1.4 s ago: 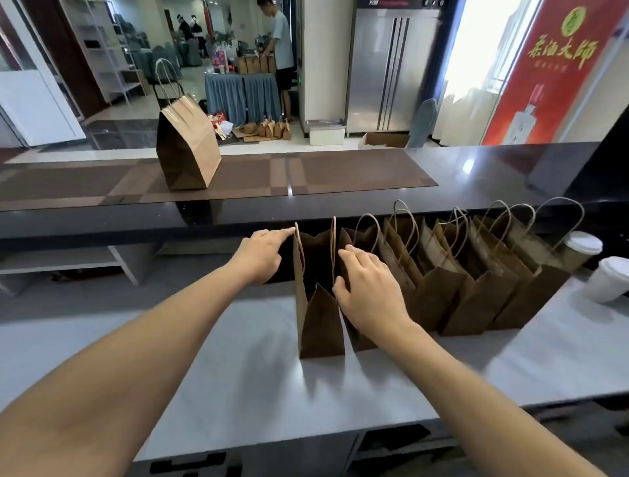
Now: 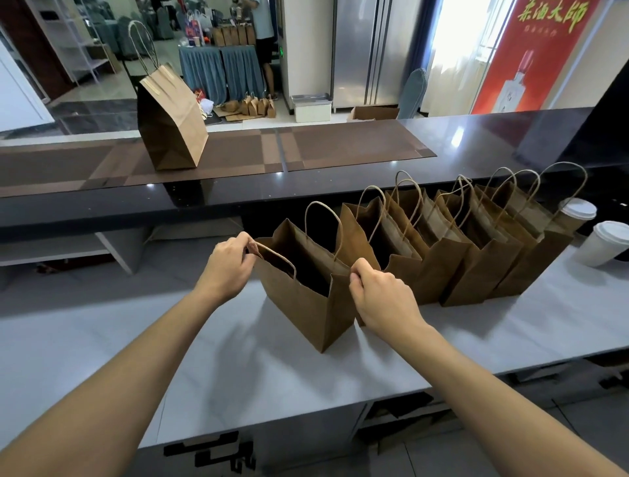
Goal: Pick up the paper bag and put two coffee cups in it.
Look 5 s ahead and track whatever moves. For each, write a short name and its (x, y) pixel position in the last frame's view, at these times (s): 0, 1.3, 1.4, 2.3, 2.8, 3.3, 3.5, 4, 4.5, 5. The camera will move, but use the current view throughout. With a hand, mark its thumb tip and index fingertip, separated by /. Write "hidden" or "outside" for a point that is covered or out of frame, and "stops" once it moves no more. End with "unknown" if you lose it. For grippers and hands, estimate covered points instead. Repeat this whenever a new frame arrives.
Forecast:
brown paper bag: (307, 287) (292, 314) (293, 320) (406, 358) outside outside outside outside outside outside
left hand: (250, 252)/(255, 253) (245, 312)/(249, 268) (247, 316)/(247, 270) (367, 355)/(366, 281) (607, 416)/(592, 329) outside outside outside outside outside
right hand: (354, 272)/(354, 273) (341, 310)/(344, 264) (344, 316)/(348, 268) (490, 369)/(496, 310) outside outside outside outside outside outside

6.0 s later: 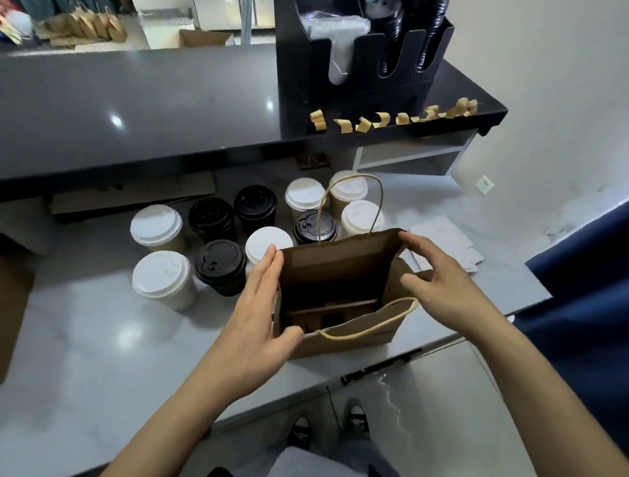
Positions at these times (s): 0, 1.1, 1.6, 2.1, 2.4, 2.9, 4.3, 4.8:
brown paper bag: (339, 295) (358, 281) (358, 281) (361, 276) (360, 275) (361, 277) (356, 303) (358, 304)
white coffee cup with white lid: (362, 220) (362, 220) (362, 220) (359, 219) (381, 208) (426, 174) (341, 270) (334, 273)
left hand: (297, 325)/(284, 247) (313, 317)/(292, 245) (318, 314)/(288, 243) (321, 311)/(287, 238) (320, 308)/(286, 236) (322, 308)/(286, 234) (327, 318)/(283, 243) (329, 309)/(279, 237)
right hand: (405, 275)/(396, 228) (423, 224)/(410, 206) (357, 231)/(368, 195) (353, 232)/(366, 194) (375, 216)/(390, 180) (438, 174)/(448, 135) (358, 291)/(316, 238) (352, 295)/(311, 242)

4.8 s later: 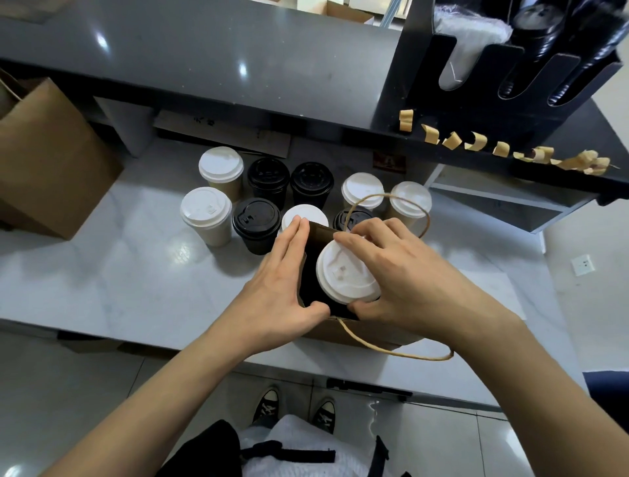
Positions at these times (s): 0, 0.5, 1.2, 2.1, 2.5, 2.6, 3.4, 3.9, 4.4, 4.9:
brown paper bag: (354, 313) (361, 307) (362, 296) (364, 291) (364, 297) (365, 298) (367, 298) (372, 296) (374, 294) (378, 293)
white coffee cup with white lid: (346, 272) (327, 269) (326, 271) (313, 295) (312, 300) (312, 301) (322, 298) stops
left hand: (323, 303)/(309, 216) (320, 304)/(307, 216) (319, 303)/(306, 214) (317, 311)/(306, 220) (315, 314)/(306, 222) (317, 315)/(305, 222) (323, 312)/(308, 223) (321, 309)/(312, 224) (329, 304)/(316, 224) (330, 310)/(338, 247)
right hand: (353, 301)/(337, 233) (338, 289)/(319, 228) (333, 291)/(322, 236) (317, 307)/(300, 270) (313, 312)/(299, 274) (314, 317)/(303, 274) (341, 304)/(327, 263) (442, 242)/(441, 248) (430, 217)/(437, 212) (392, 212)/(427, 184)

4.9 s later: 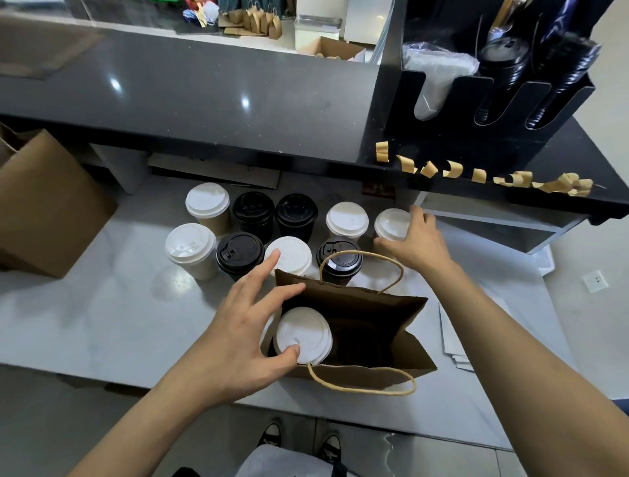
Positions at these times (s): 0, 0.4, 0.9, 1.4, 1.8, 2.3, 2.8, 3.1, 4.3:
brown paper bag: (349, 332) (349, 328) (348, 331) (343, 337) (343, 338) (337, 346) (333, 341) (333, 340) (328, 338)
brown coffee cup with white lid: (392, 230) (390, 234) (410, 244) (459, 260) (482, 295) (357, 323) (374, 317) (368, 333) (361, 339)
left hand: (298, 352)/(308, 285) (303, 355)/(302, 272) (310, 366)/(299, 269) (307, 375)/(297, 269) stops
right hand: (376, 241)/(411, 211) (379, 240)/(410, 215) (395, 252)/(431, 230) (458, 270)/(499, 230) (528, 315)/(529, 244) (354, 350)/(364, 271) (367, 344)/(367, 278) (373, 345)/(355, 289) (373, 342)/(359, 303)

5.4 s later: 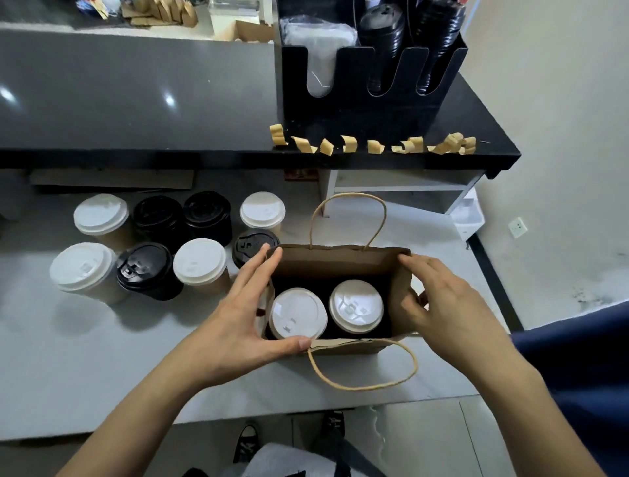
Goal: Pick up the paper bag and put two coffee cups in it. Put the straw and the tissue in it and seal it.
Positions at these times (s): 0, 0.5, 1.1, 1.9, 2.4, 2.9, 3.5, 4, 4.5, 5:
brown paper bag: (339, 300) (366, 288) (370, 292) (370, 292) hidden hidden hidden hidden hidden hidden
white coffee cup with white lid: (298, 315) (324, 303) stops
brown coffee cup with white lid: (355, 307) (384, 291) (378, 291) stops
left hand: (309, 347)/(285, 247) (333, 321)/(304, 241) (325, 259)/(324, 221) (368, 26)/outside outside outside outside outside outside outside
right hand: (409, 290)/(402, 255) (417, 278)/(409, 248) (434, 243)/(430, 206) (447, 23)/outside outside outside outside outside outside outside

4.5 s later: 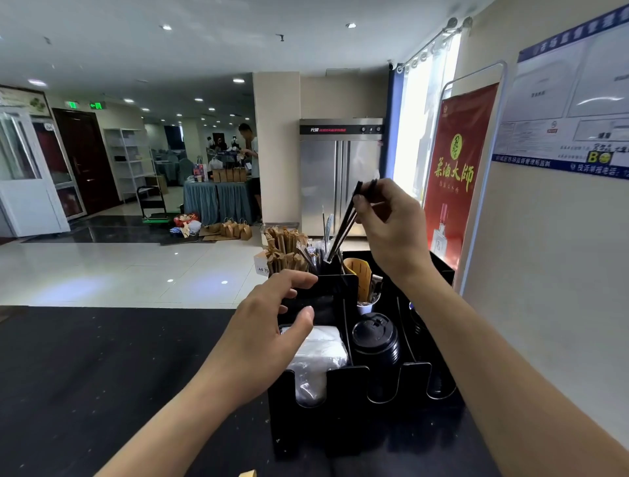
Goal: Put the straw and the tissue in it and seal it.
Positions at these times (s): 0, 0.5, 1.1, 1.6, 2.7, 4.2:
black wrapped straws: (348, 220) (334, 290) (325, 401) (325, 461) outside hidden
left hand: (312, 307)/(320, 278) (324, 341)/(324, 311) (337, 436)/(324, 426) outside outside outside
right hand: (359, 197)/(360, 197) (344, 265)/(339, 259) (338, 331)/(325, 322) (334, 404)/(323, 386) outside outside

